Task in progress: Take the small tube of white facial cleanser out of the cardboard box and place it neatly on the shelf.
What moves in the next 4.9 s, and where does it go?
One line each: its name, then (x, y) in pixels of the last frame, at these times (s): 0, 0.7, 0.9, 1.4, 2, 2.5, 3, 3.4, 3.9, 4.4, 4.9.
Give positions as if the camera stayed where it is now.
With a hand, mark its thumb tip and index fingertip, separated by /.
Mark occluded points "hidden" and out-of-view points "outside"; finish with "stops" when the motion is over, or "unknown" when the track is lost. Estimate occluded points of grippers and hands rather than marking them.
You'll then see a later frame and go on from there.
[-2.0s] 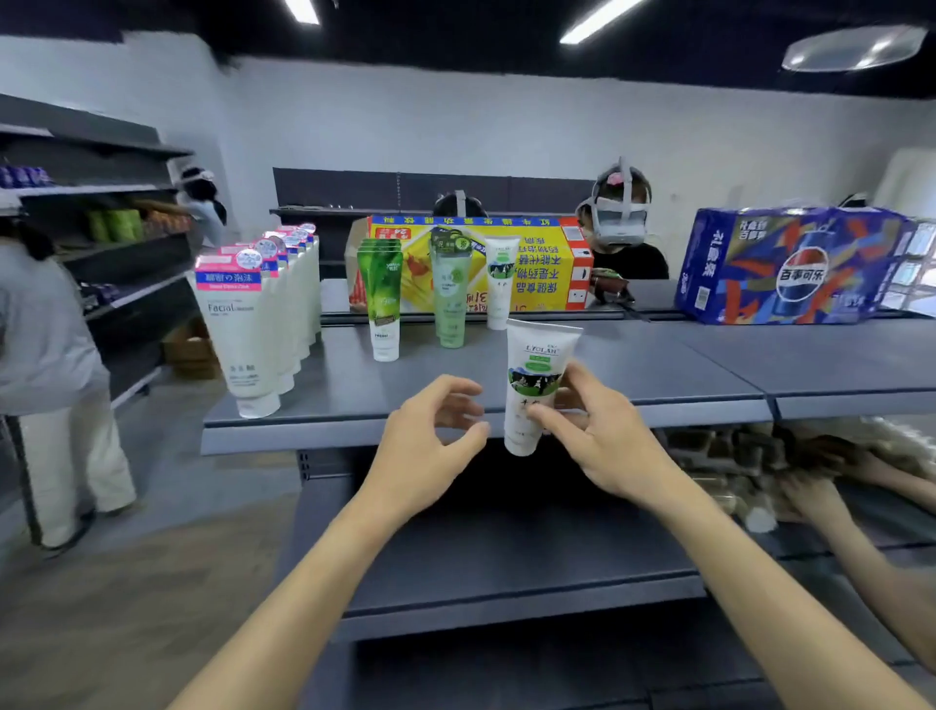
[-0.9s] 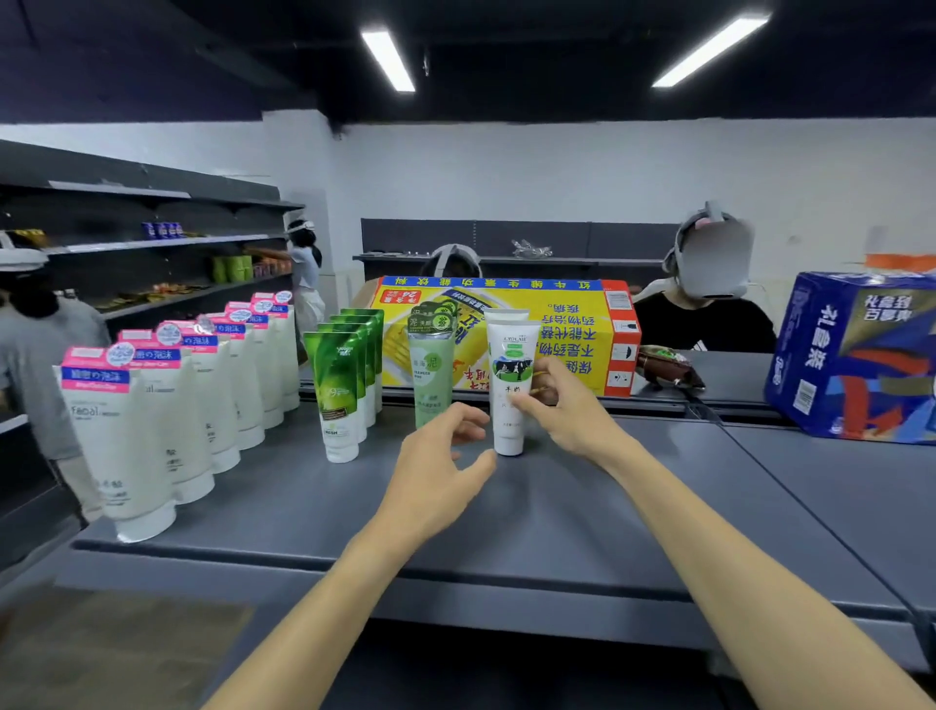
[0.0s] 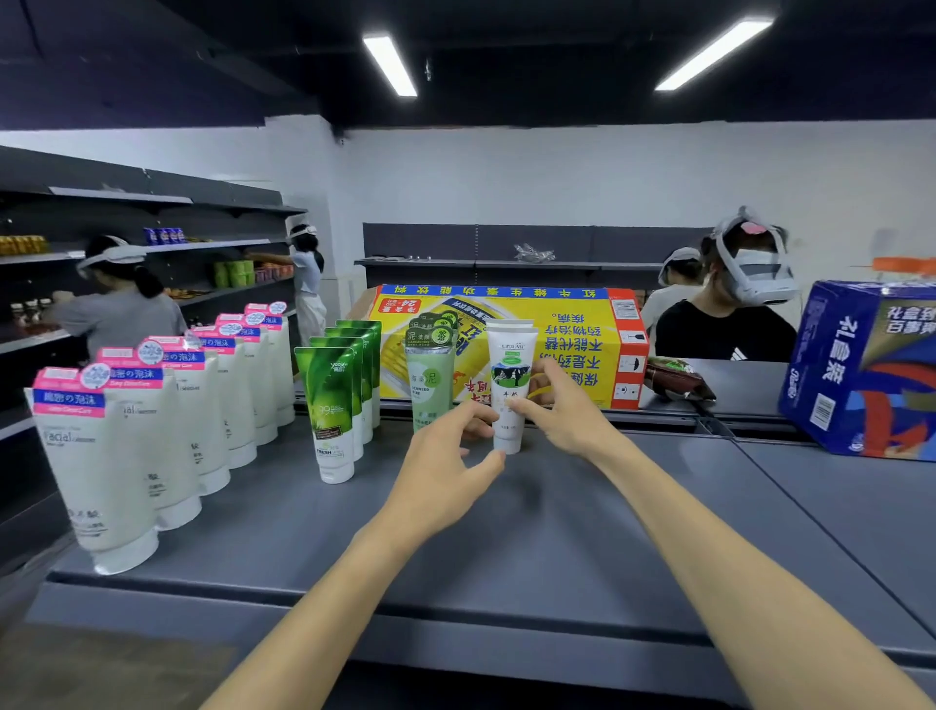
dark green tube with white base: hidden hidden hidden hidden hidden hidden hidden outside outside outside (538, 561)
left hand: (503, 450)/(507, 420) (492, 468)/(497, 434) (480, 479)/(481, 443) outside/(357, 668) outside outside outside outside outside outside outside
right hand: (508, 398)/(518, 376) (518, 405)/(544, 383) (513, 416)/(540, 395) outside outside outside outside outside outside outside outside/(395, 659)

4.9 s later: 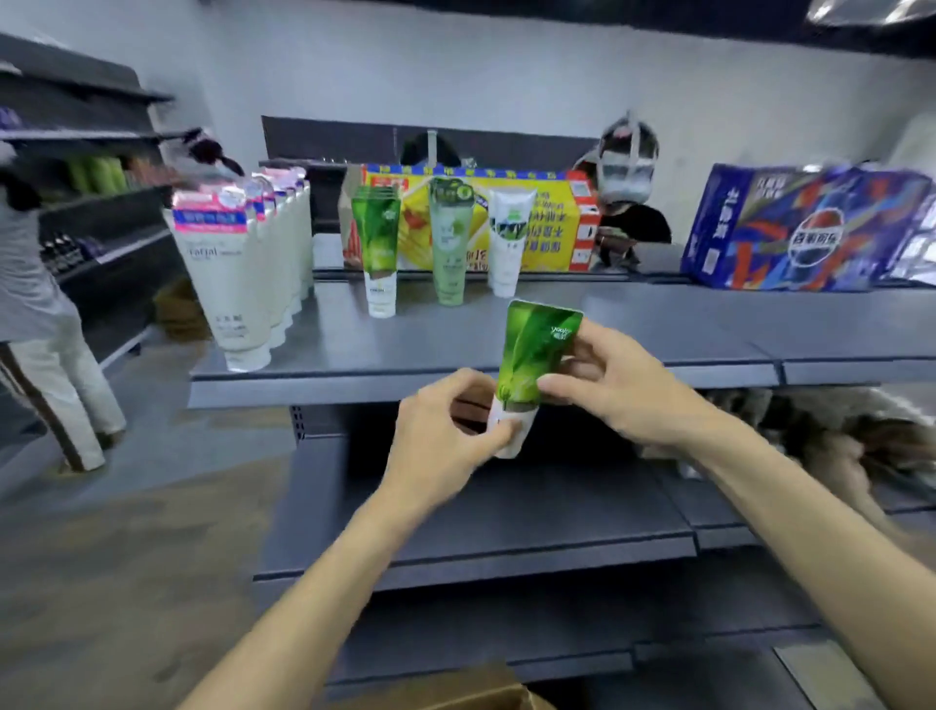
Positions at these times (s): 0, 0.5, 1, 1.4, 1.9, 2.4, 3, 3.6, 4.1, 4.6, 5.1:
dark green tube with white base: (528, 375) (500, 280) (383, 277) stops
left hand: (516, 424)/(507, 403) (521, 310)/(500, 287) (381, 296)/(362, 272) (379, 287)/(368, 260) (374, 289)/(364, 264) (370, 312)/(356, 283) (406, 637)/(398, 611) outside outside outside outside
right hand: (539, 385)/(528, 337) (521, 284)/(532, 269) (391, 277)/(407, 266) (374, 270)/(390, 258) (375, 271)/(391, 256) (386, 284)/(407, 271) (455, 621)/(466, 597) outside outside outside outside

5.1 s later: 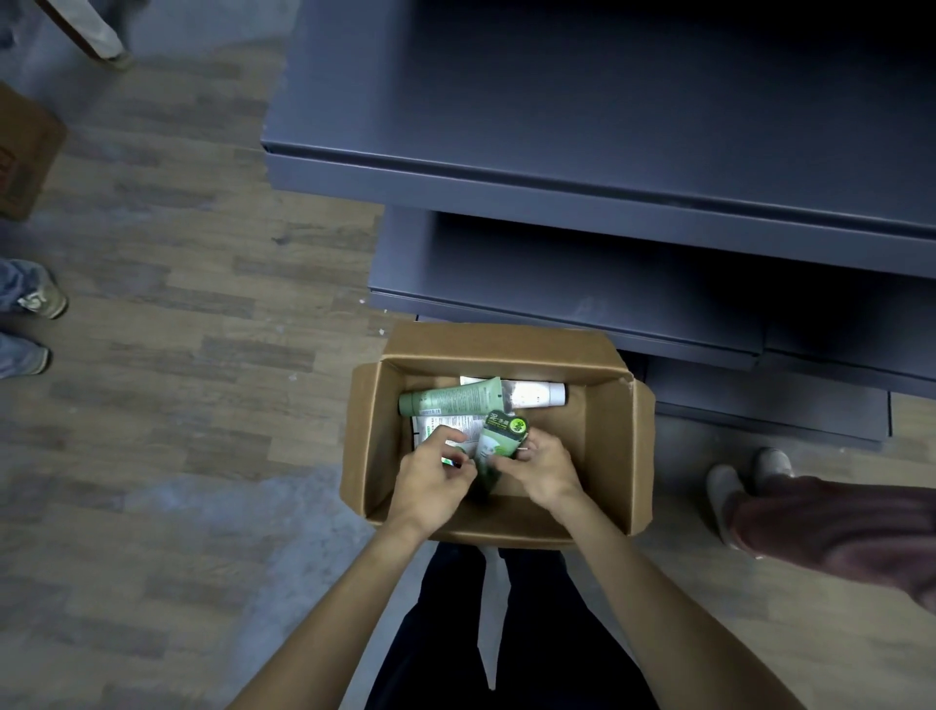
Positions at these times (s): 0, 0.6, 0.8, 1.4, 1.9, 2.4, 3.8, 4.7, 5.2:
pale green tube with dark top tag: (496, 451) (550, 331) (767, 89) hidden hidden hidden hidden hidden hidden
left hand: (470, 465)/(468, 445) (504, 380)/(490, 321) (560, 245)/(553, 128) unknown
right hand: (491, 470)/(495, 445) (530, 356)/(555, 294) (659, 169)/(728, 26) unknown

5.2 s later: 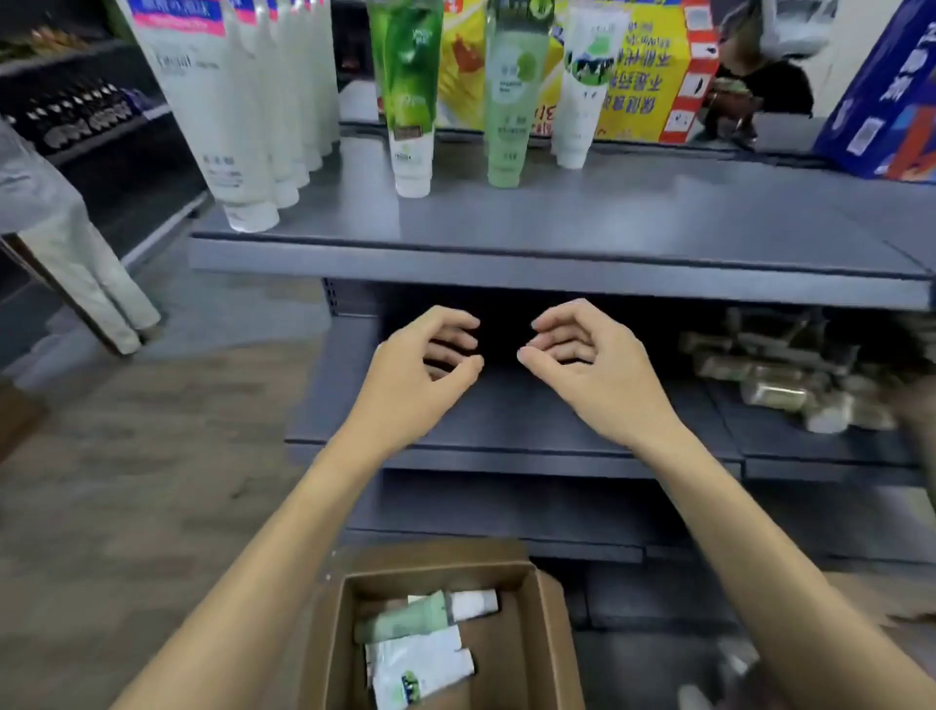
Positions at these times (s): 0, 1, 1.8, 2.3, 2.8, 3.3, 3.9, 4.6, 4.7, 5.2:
small white cleanser tube with green and black label: (421, 679) (424, 666) (423, 629) (378, 487) (347, 308) (645, 123) (631, 103) (601, 93) stops
left hand: (477, 361)/(479, 328) (408, 652)/(408, 632) (387, 621)/(383, 592) (375, 474)/(368, 442) (351, 262)/(335, 209) (596, 131)/(590, 73) (629, 86)/(630, 46) (612, 68)/(613, 30) (615, 66)/(615, 29) (621, 70)/(624, 29)
right hand: (522, 356)/(535, 338) (443, 681)/(431, 658) (432, 658)/(439, 635) (389, 527)/(395, 495) (373, 353)/(381, 315) (611, 171)/(624, 147) (610, 130)/(614, 120) (586, 111)/(601, 103) stops

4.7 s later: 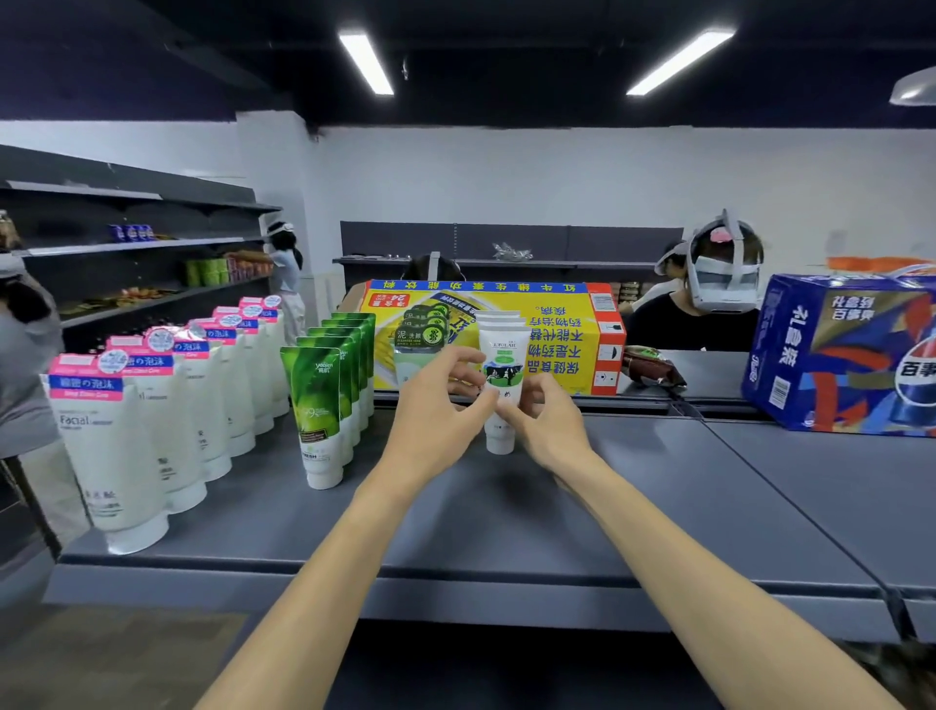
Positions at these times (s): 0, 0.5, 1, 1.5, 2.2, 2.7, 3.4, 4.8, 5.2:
small white cleanser tube with green and black label: (502, 388) (503, 386) (502, 385) (506, 367) stops
left hand: (492, 386)/(488, 359) (498, 388)/(497, 358) (483, 400)/(482, 370) (455, 480)/(452, 441) outside outside outside outside outside
right hand: (496, 400)/(513, 391) (494, 398)/(512, 391) (492, 407)/(521, 388) (497, 454)/(512, 430) outside outside outside outside outside

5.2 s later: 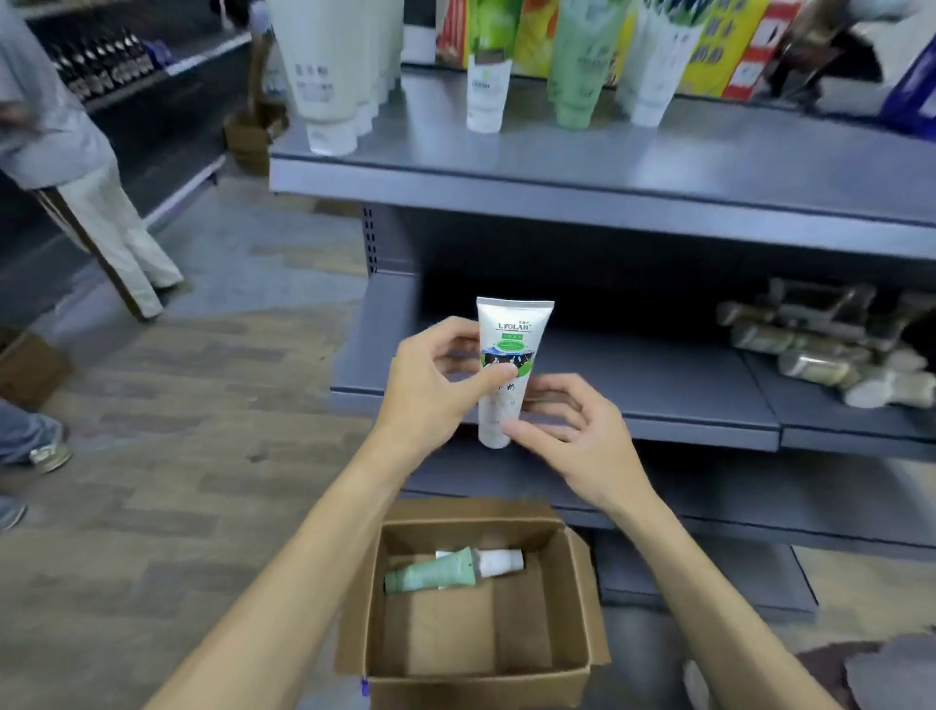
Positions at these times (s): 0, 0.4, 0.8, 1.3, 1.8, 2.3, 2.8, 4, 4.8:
small white cleanser tube with green and black label: (506, 370) (640, 131) (712, 81) (756, 47) (718, 38) (700, 36) (694, 39) (685, 42) (685, 42)
left hand: (512, 372)/(503, 342) (644, 133)/(629, 94) (715, 82)/(696, 43) (750, 46)/(748, 8) (718, 30)/outside (699, 24)/outside (694, 81)/(676, 61) (706, 73)/(683, 27) (551, 316)/(547, 279)
right hand: (508, 426)/(526, 389) (638, 218)/(677, 170) (730, 144)/(772, 103) (793, 88)/(822, 55) (764, 76)/(784, 46) (760, 60)/(780, 32) (768, 54)/(784, 25) (767, 69)/(787, 40) (596, 344)/(615, 316)

